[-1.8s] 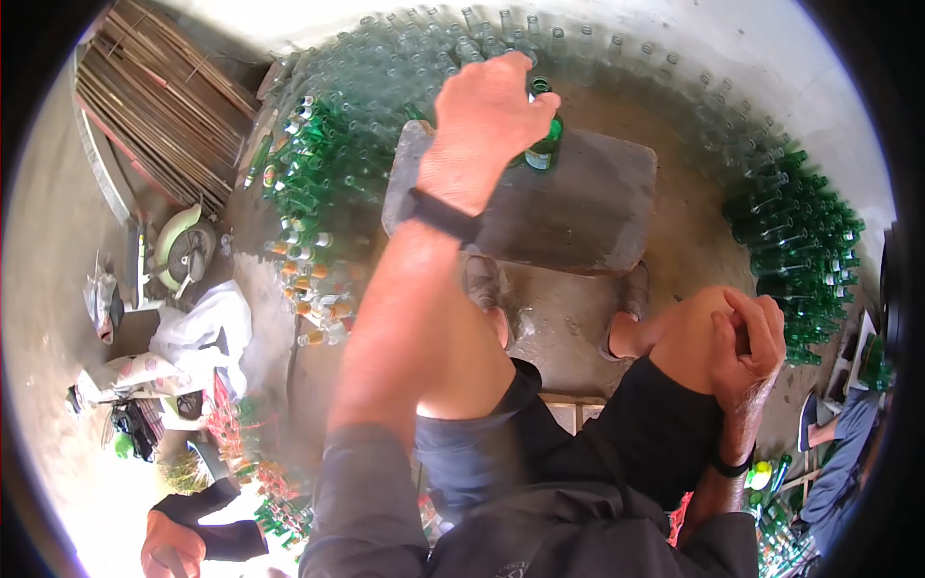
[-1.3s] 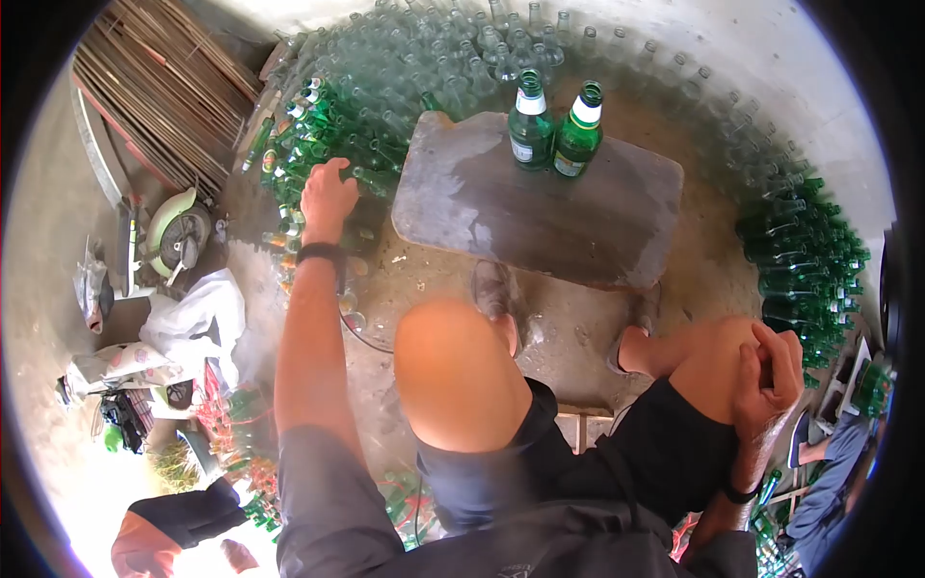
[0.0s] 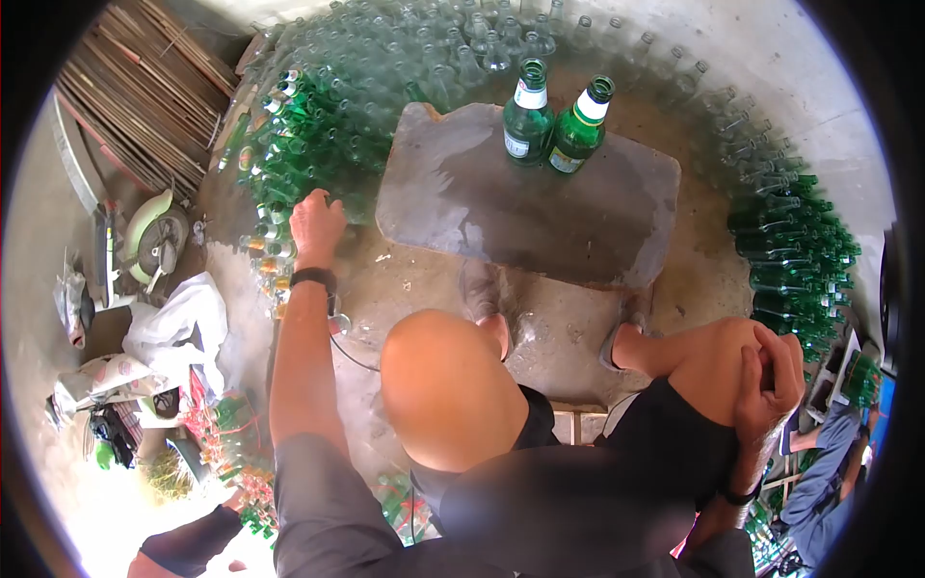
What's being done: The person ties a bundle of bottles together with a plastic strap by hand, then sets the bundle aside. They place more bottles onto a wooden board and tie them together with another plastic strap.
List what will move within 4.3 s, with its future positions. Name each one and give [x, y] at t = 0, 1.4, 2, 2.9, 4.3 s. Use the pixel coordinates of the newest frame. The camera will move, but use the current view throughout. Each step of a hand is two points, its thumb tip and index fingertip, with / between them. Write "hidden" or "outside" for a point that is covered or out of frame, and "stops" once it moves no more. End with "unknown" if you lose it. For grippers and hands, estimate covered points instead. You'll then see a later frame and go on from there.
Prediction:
plain green glass bottle: [344, 211] [639, 182] [630, 169] [624, 180] [624, 147]
left hand: [337, 203]/[325, 194] [684, 152]/[663, 122] [662, 132]/[641, 120] [665, 127]/[644, 107] [360, 152]/[347, 129]
right hand: [753, 353]/[760, 330] [758, 373]/[773, 360] [761, 371]/[777, 359] [758, 375]/[773, 356] [756, 349]/[760, 325]

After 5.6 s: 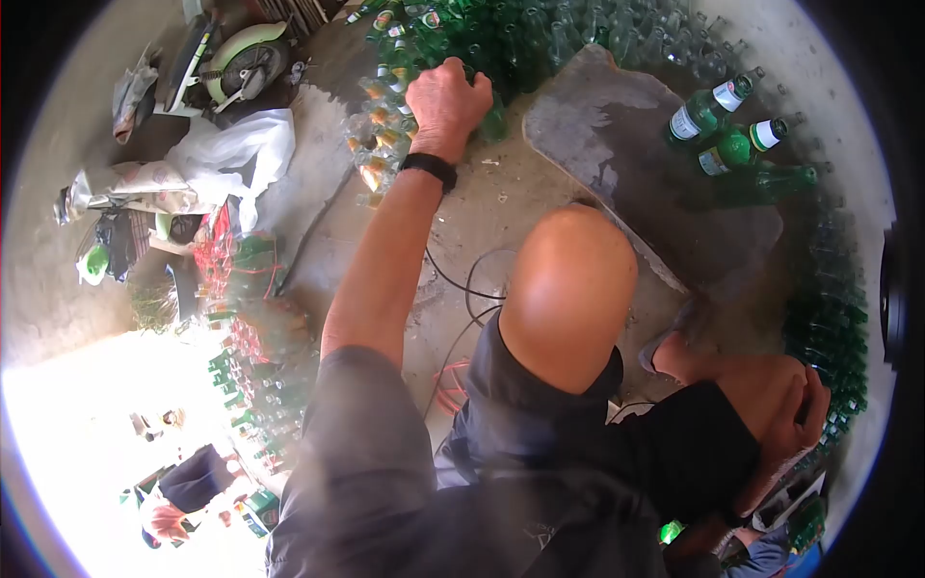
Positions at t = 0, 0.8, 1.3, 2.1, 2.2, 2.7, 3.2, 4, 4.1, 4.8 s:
plain green glass bottle: [488, 113] [640, 104] [687, 134] [702, 153] [700, 155] [704, 159] [704, 146] [701, 125] stops
left hand: [480, 76]/[459, 79] [654, 51]/[626, 33] [709, 99]/[684, 80] [723, 118]/[704, 99] [724, 118]/[705, 99] [730, 125]/[709, 102] [733, 143]/[713, 94] [456, 78]/[451, 58] [455, 76]/[453, 57] [436, 99]/[427, 92]
right hand: [801, 380]/[810, 365] [796, 400]/[811, 385] [797, 401]/[810, 387] [799, 398]/[812, 386] [799, 398]/[812, 386] [797, 401]/[812, 386] [794, 398]/[808, 383] [803, 383]/[810, 369] stops

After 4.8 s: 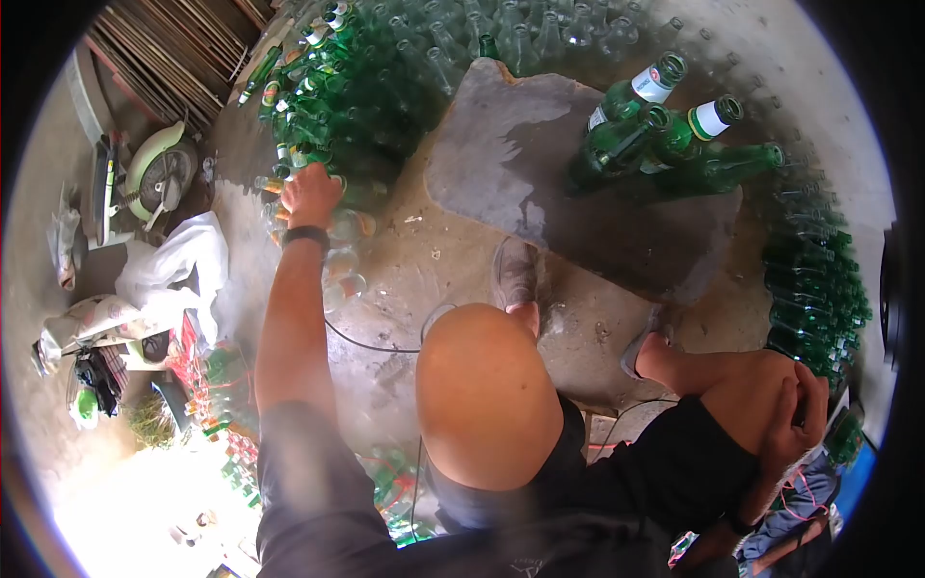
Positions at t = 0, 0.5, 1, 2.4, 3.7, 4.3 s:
green bottle with red and white label: [344, 192] [351, 198] [401, 229] [673, 198] hidden [665, 182]
left hand: [331, 182]/[321, 175] [336, 188]/[324, 187] [366, 230]/[342, 202] [712, 192]/[697, 168] [731, 201]/[729, 151] [357, 145]/[337, 121]
right hand: [794, 382]/[800, 366] [792, 383]/[798, 368] [792, 404]/[804, 391] [793, 417]/[808, 407] [789, 413]/[803, 397] [793, 399]/[801, 382]

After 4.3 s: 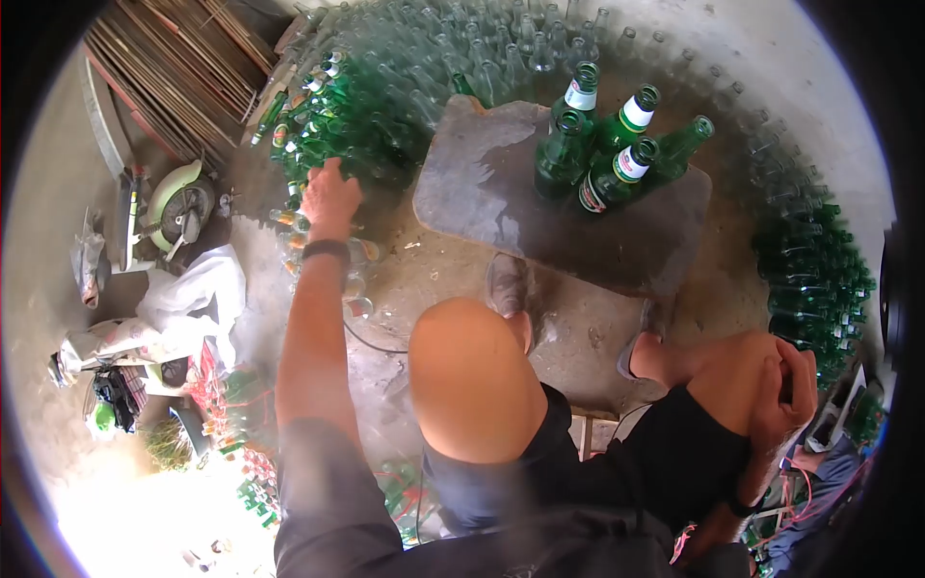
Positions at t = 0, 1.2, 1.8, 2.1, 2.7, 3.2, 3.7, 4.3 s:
plain green glass bottle: hidden [372, 235] [610, 273] [686, 242] [672, 213] [673, 208] [669, 198] [669, 198]
left hand: [354, 178]/[337, 159] [337, 225]/[326, 219] [627, 276]/[624, 243] [722, 247]/[714, 217] [699, 205]/[687, 186] [702, 195]/[688, 175] [703, 206]/[708, 166] [603, 176]/[592, 154]
right hand: [775, 361]/[780, 342] [773, 367]/[785, 353] [777, 378]/[791, 371] [776, 382]/[792, 374] [782, 384]/[797, 374] [782, 385]/[797, 373] [782, 385]/[796, 371] [780, 375]/[789, 357]

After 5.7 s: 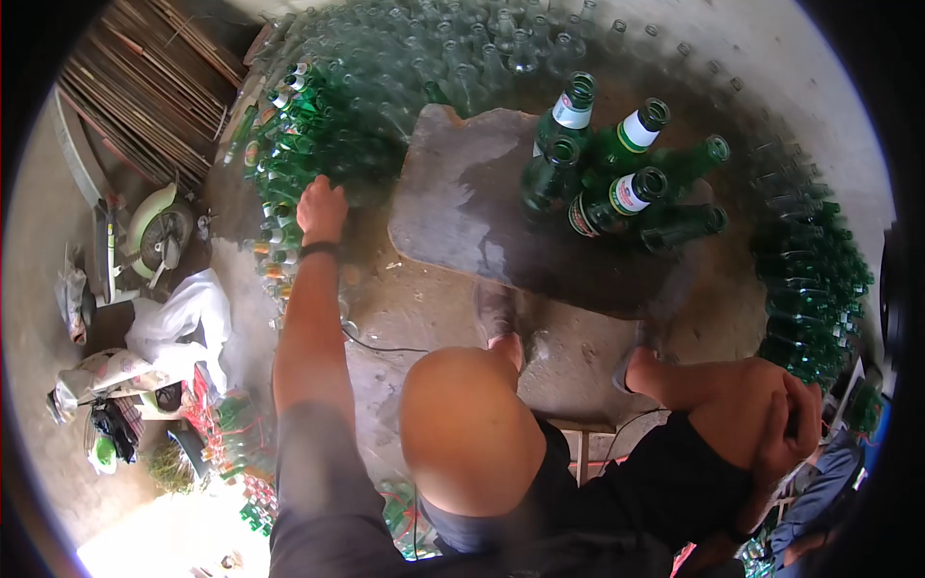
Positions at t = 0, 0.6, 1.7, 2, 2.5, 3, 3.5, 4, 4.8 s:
plain green glass bottle: [351, 207] [341, 250] [546, 273] [553, 269] [559, 265] [525, 244] stops
plain green glass bottle: hidden hidden hidden hidden hidden hidden hidden [367, 151] [347, 210]
left hand: [341, 190]/[326, 182] [300, 240]/[286, 229] [517, 240]/[494, 213] [530, 234]/[504, 217] [549, 231]/[510, 216] [500, 268]/[473, 236] [352, 199]/[342, 181] [354, 146]/[342, 127] [315, 206]/[301, 198]
right hand: [783, 395]/[787, 377] [780, 408]/[788, 394] [776, 418]/[790, 405] [776, 418]/[790, 405] [777, 417]/[790, 403] [782, 409]/[788, 395] [782, 395]/[789, 376] [777, 389]/[782, 372] [775, 403]/[783, 387]

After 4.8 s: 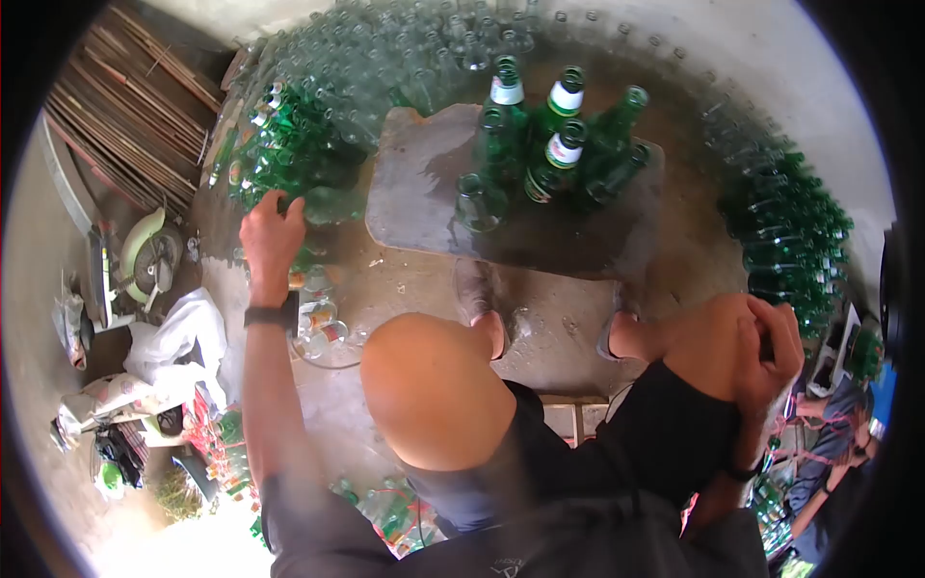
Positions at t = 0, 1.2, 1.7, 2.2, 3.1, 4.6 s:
plain green glass bottle: [327, 205] [553, 254] [553, 222] [561, 221] [555, 215] [555, 215]
left hand: [298, 201]/[285, 196] [559, 256]/[541, 227] [562, 214]/[543, 184] [573, 214]/[551, 189] [326, 192]/[329, 185] [296, 192]/[288, 185]
right hand: [749, 322]/[753, 304] [759, 340]/[770, 327] [759, 342]/[770, 328] [755, 341]/[766, 324] [756, 326]/[758, 310] [751, 303]/[752, 285]

